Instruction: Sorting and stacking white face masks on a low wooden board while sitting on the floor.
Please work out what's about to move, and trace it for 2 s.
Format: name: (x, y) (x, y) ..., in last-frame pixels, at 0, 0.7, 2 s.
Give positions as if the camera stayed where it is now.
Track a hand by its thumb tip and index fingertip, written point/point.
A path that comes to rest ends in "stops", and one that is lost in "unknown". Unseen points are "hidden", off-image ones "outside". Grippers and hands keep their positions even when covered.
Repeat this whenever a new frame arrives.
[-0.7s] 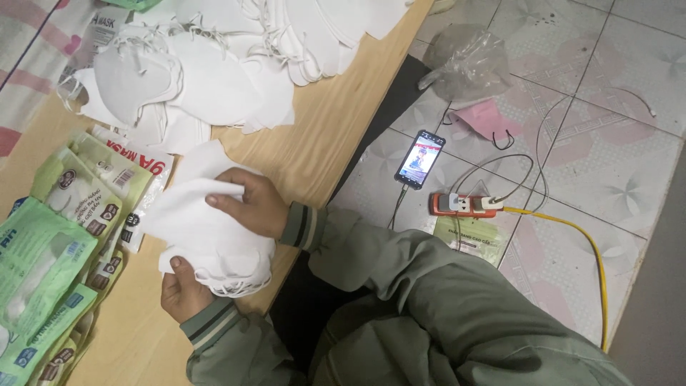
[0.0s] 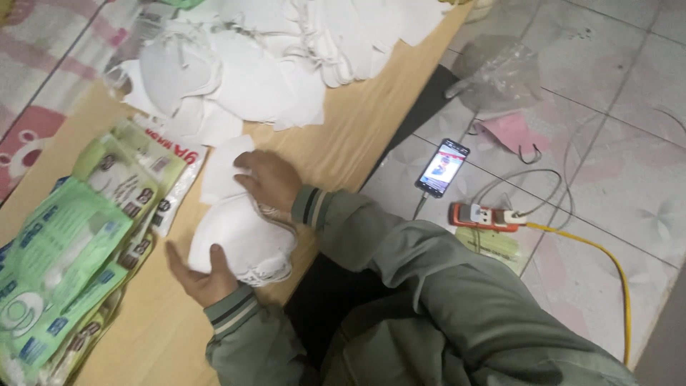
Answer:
thin stack of white face masks: (228, 172) (238, 168) (253, 154)
left hand: (215, 251)/(170, 245) (220, 246)/(214, 236) (208, 240)/(204, 237)
right hand: (239, 178)/(238, 165) (262, 175)/(256, 168) (270, 172)/(265, 155)

